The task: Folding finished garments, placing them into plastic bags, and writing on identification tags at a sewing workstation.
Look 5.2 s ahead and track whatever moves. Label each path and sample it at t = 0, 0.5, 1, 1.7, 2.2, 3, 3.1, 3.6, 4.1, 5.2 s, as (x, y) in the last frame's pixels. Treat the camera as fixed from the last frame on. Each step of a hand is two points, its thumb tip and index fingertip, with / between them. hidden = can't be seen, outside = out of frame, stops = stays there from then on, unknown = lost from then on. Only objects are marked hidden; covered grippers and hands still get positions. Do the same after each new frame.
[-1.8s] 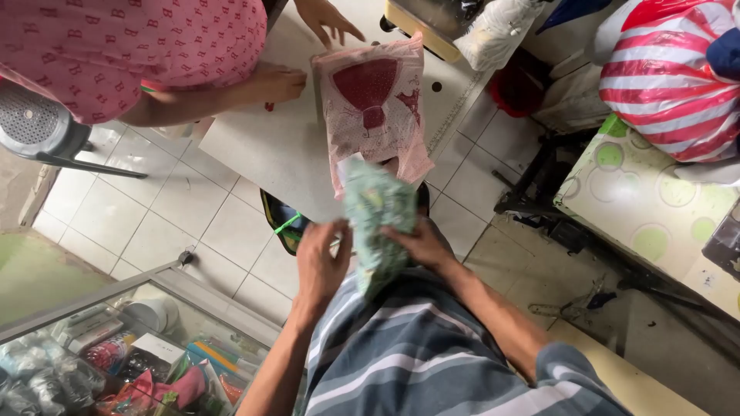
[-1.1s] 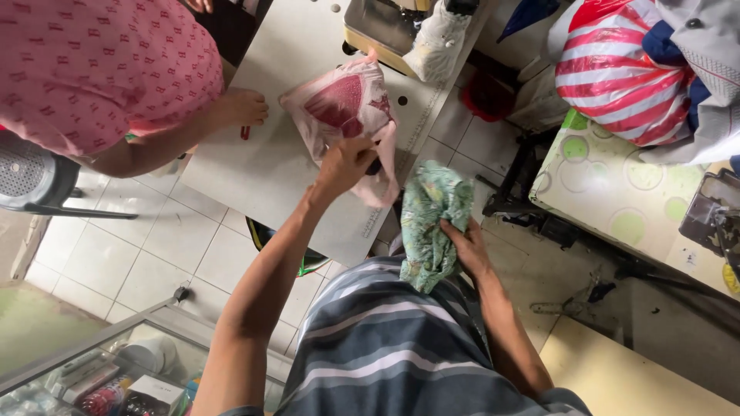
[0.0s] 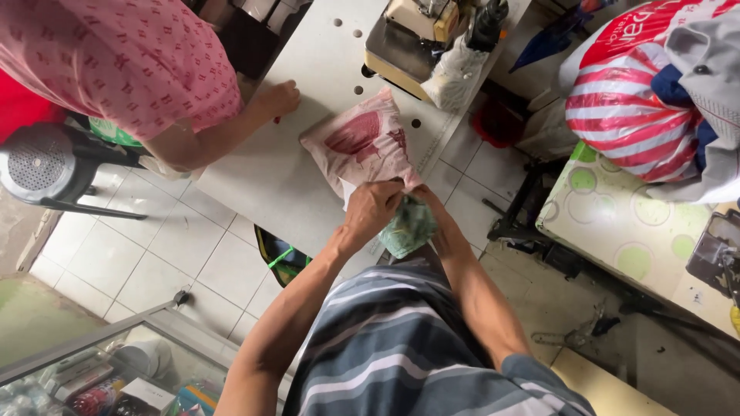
green patterned garment: (408, 225) (395, 196) hidden hidden (373, 158) (394, 182) (403, 179) (474, 200) (653, 257) hidden
pink plastic bag with dress print: (361, 144) (363, 151) (349, 160) (351, 152) (378, 159) (396, 191) (399, 184) (477, 205) (679, 266) (680, 240)
white paper tag: (348, 193) (360, 214) hidden hidden (347, 185) (381, 220) (382, 215) (481, 241) (679, 296) outside
left hand: (400, 196)/(401, 197) (417, 217)/(419, 216) (412, 200)/(414, 193) (406, 186)/(411, 184) (355, 115)/(364, 138) (335, 178)/(367, 167) (333, 176)/(349, 167) (421, 175)/(413, 177) (634, 235)/(622, 236) (739, 190)/outside
right hand: (390, 183)/(393, 182) (374, 184)/(379, 177) (408, 213)/(408, 198) (369, 190)/(369, 172) (389, 210)/(387, 207) (410, 211)/(415, 211) (416, 215)/(419, 215) (509, 239)/(511, 242) (711, 293)/(706, 287) (627, 239)/(668, 229)

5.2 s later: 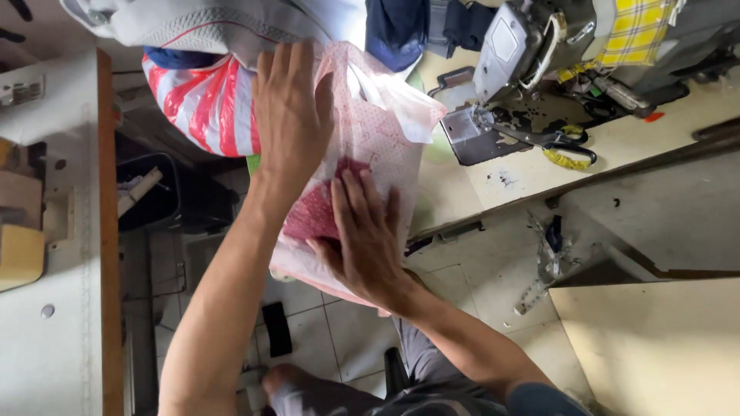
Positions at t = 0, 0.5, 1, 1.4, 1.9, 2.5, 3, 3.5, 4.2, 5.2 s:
pink plastic bag with dress print: (347, 185) (340, 194) (338, 194) (332, 198) (338, 193) (337, 200) (346, 197) stops
white paper tag: (410, 116) (420, 127) (415, 128) (413, 136) (409, 133) (407, 128) (466, 209) (460, 247) (474, 183) (474, 188)
left hand: (323, 77)/(316, 51) (412, 114)/(387, 110) (410, 121)/(395, 112) (408, 123)/(398, 125) (397, 121)/(386, 133) (395, 127)/(371, 92) (449, 204)/(435, 172) (453, 257)/(440, 274) (489, 274)/(482, 262) (482, 231)/(478, 204)
right hand: (311, 237)/(335, 182) (328, 262)/(331, 211) (467, 194)/(461, 190) (427, 134)/(428, 129) (475, 127)/(473, 132) (661, 32)/(664, 41) (508, 205)/(481, 168) (475, 218)/(484, 245) (493, 167)/(493, 172) (481, 182)/(492, 176)

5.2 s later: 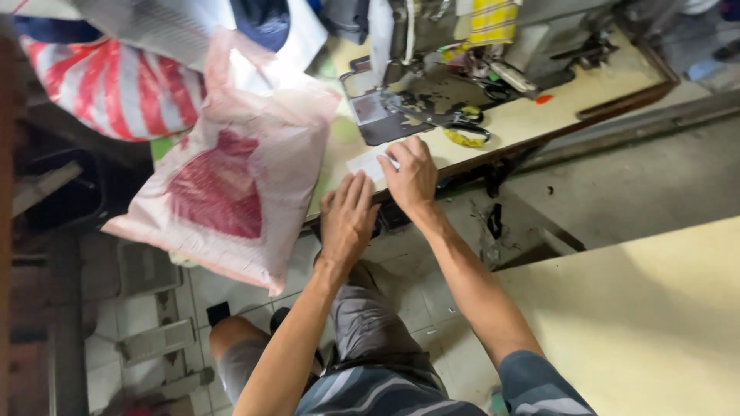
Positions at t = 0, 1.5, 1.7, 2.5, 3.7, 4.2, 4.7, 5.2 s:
pen on a string: hidden hidden hidden (480, 107) (464, 126) (460, 131) (440, 114) (410, 132)
left hand: (380, 206)/(371, 179) (376, 188)/(369, 174) (377, 189)/(370, 174) (377, 191)/(369, 177) (379, 197)/(373, 173) (374, 199)/(369, 175) (381, 196)/(378, 174) (376, 215)/(374, 185)
right hand: (380, 160)/(389, 153) (442, 54)/(434, 53) (434, 74)/(437, 78) (497, 82)/(492, 78) (465, 147)/(459, 133) (458, 133)/(454, 129) (410, 118)/(412, 123) (368, 135)/(376, 142)

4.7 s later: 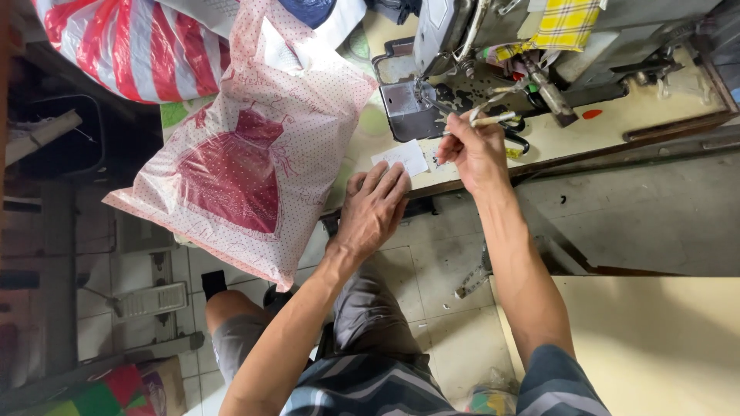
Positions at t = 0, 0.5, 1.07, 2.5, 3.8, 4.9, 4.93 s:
pen on a string: (486, 121) (449, 136) stops
left hand: (406, 200)/(407, 176) (397, 218)/(400, 187) (421, 228)/(413, 201) (392, 210)/(409, 170) stops
right hand: (452, 120)/(452, 126) (403, 133)/(409, 141) (403, 130)/(411, 140) (407, 129)/(420, 146) stops

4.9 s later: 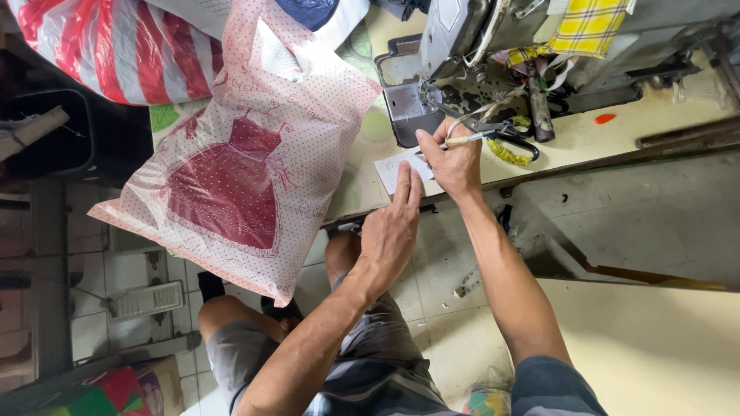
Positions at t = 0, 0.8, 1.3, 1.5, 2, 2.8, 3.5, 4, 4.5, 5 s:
white paper tag: (400, 171) (402, 170) (404, 169) (405, 167) (408, 168) (413, 171) stops
pen on a string: (460, 141) (467, 140) (498, 144) (507, 148) (509, 150) (465, 153) (464, 156) (472, 161) stops
left hand: (393, 217)/(415, 174) (392, 218)/(415, 174) (404, 214)/(413, 175) (394, 195)/(402, 178) (413, 175)/(414, 181) (407, 174)/(398, 166) stops
right hand: (418, 131)/(428, 148) (420, 127)/(431, 145) (462, 121)/(464, 135) (475, 122)/(473, 139) (483, 120)/(477, 137) (419, 143)/(430, 161) (426, 142)/(435, 161) (431, 144)/(440, 165) stops

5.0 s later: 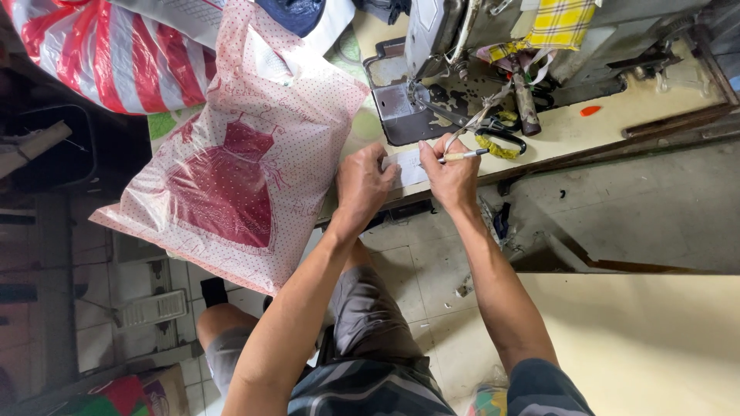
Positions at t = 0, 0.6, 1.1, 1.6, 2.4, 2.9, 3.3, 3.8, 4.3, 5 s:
white paper tag: (407, 168) (409, 165) (411, 165) (409, 165) (410, 166) (410, 165) (405, 145) (407, 166) stops
pen on a string: (458, 156) (464, 159) (470, 152) (461, 153) (461, 149) (463, 151) (487, 151) (472, 149) (461, 141) (453, 148)
left hand: (399, 168)/(390, 160) (400, 168)/(392, 162) (400, 170)/(391, 162) (399, 169)/(391, 162) (399, 168)/(391, 161) (399, 168)/(392, 163) (389, 150)/(394, 153) (395, 186)/(400, 182) (396, 184)/(398, 184) (397, 189)/(406, 176)
right hand: (420, 143)/(429, 162) (426, 147)/(435, 165) (422, 139)/(433, 156) (420, 136)/(431, 156) (419, 137)/(428, 159) (422, 136)/(431, 158) (456, 126)/(455, 147) (430, 131)/(438, 147) (420, 131)/(429, 151) (415, 137)/(424, 154)

